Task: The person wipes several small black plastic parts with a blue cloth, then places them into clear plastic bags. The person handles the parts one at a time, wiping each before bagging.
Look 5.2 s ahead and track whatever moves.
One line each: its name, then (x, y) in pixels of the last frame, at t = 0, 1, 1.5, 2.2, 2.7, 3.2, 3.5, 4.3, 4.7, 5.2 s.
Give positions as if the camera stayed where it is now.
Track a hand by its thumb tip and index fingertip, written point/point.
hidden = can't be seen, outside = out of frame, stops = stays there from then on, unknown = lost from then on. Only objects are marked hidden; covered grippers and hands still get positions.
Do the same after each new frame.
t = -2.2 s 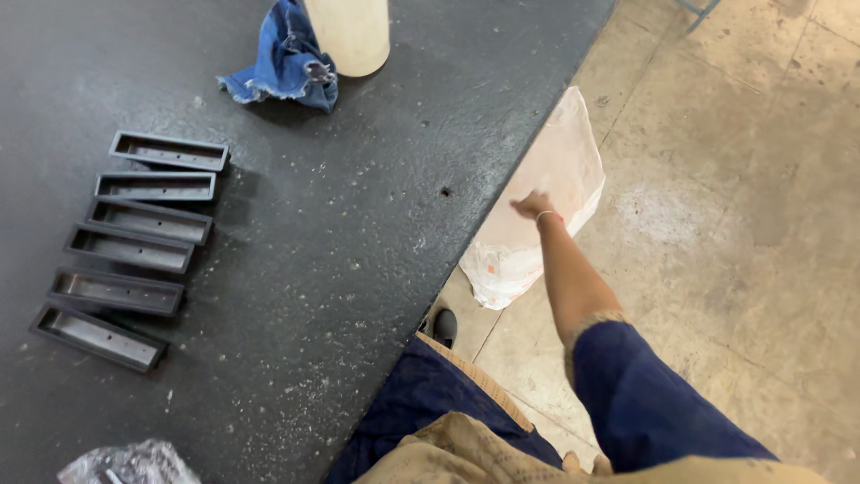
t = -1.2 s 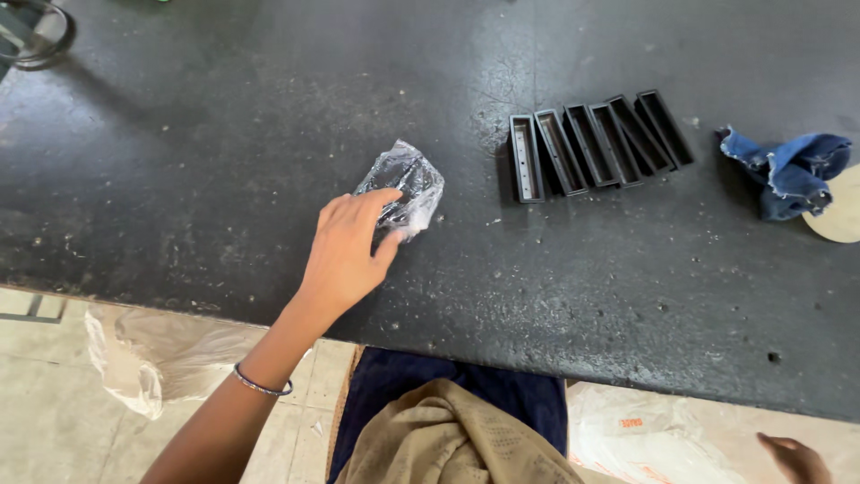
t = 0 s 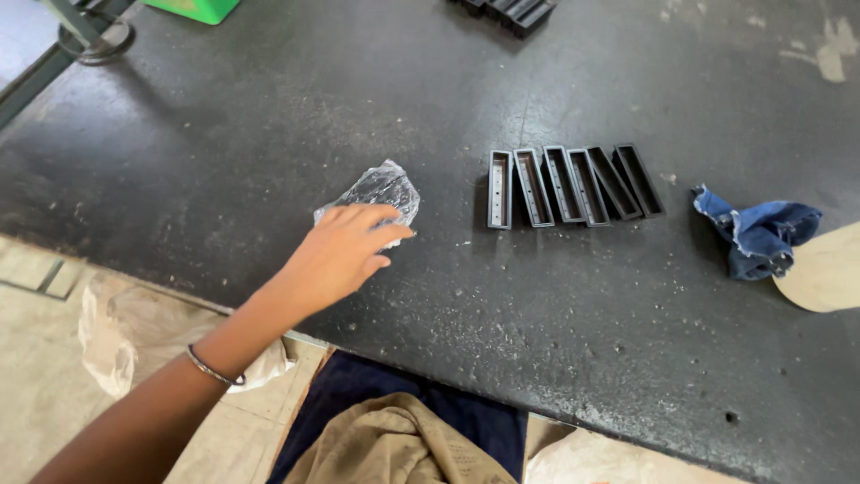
clear plastic bag: (374, 199) (408, 151) (394, 147) (408, 162) (408, 152) (400, 152) (404, 139) (400, 137) (377, 170) (397, 171)
black rectangular plastic part: (370, 202) (416, 165) (391, 161) (398, 184) (401, 170) (396, 165) (394, 152) (394, 154) (367, 182) (385, 199)
left hand: (385, 263)/(405, 233) (399, 133)/(407, 128) (392, 121)/(396, 121) (403, 133)/(402, 133) (400, 130)/(396, 130) (391, 126)/(390, 124) (400, 136)/(387, 114) (373, 113)/(374, 107) (351, 100)/(365, 104) (400, 141)/(392, 119)
right hand: (695, 451)/(709, 452) (439, 179)/(437, 161) (406, 134)/(404, 112) (439, 126)/(432, 121) (434, 128)/(433, 124) (416, 148)/(412, 129) (435, 137)/(439, 130) (427, 144)/(426, 134) (396, 161)/(391, 137) (428, 142)/(428, 139)

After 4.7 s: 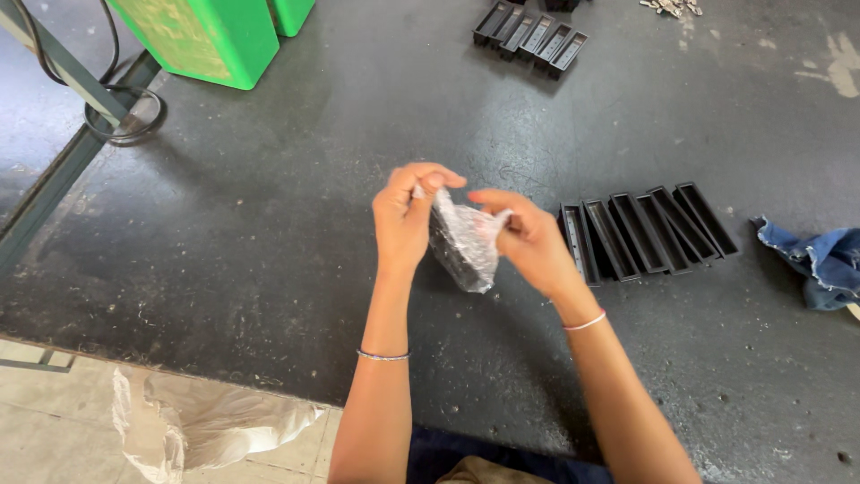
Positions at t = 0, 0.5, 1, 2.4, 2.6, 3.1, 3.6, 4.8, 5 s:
clear plastic bag: (466, 242) (478, 237) (471, 238) (466, 248) (463, 252) (440, 241) (441, 244) (469, 234) (465, 235)
black rectangular plastic part: (457, 255) (468, 267) (463, 269) (445, 259) (446, 264) (420, 251) (423, 241) (442, 241) (443, 244)
left hand: (439, 176)/(450, 178) (486, 210)/(474, 187) (470, 202)/(462, 202) (442, 200)/(427, 190) (444, 207)/(432, 206) (416, 184)/(413, 190) (410, 183)/(405, 186) (439, 191)/(414, 186) (430, 192)/(417, 189)
right hand: (484, 231)/(474, 205) (505, 203)/(502, 199) (489, 217)/(489, 207) (473, 242)/(498, 244) (462, 245)/(473, 234) (455, 243)/(476, 216) (453, 259)/(480, 228) (652, 208)/(642, 209) (519, 233)/(503, 217)

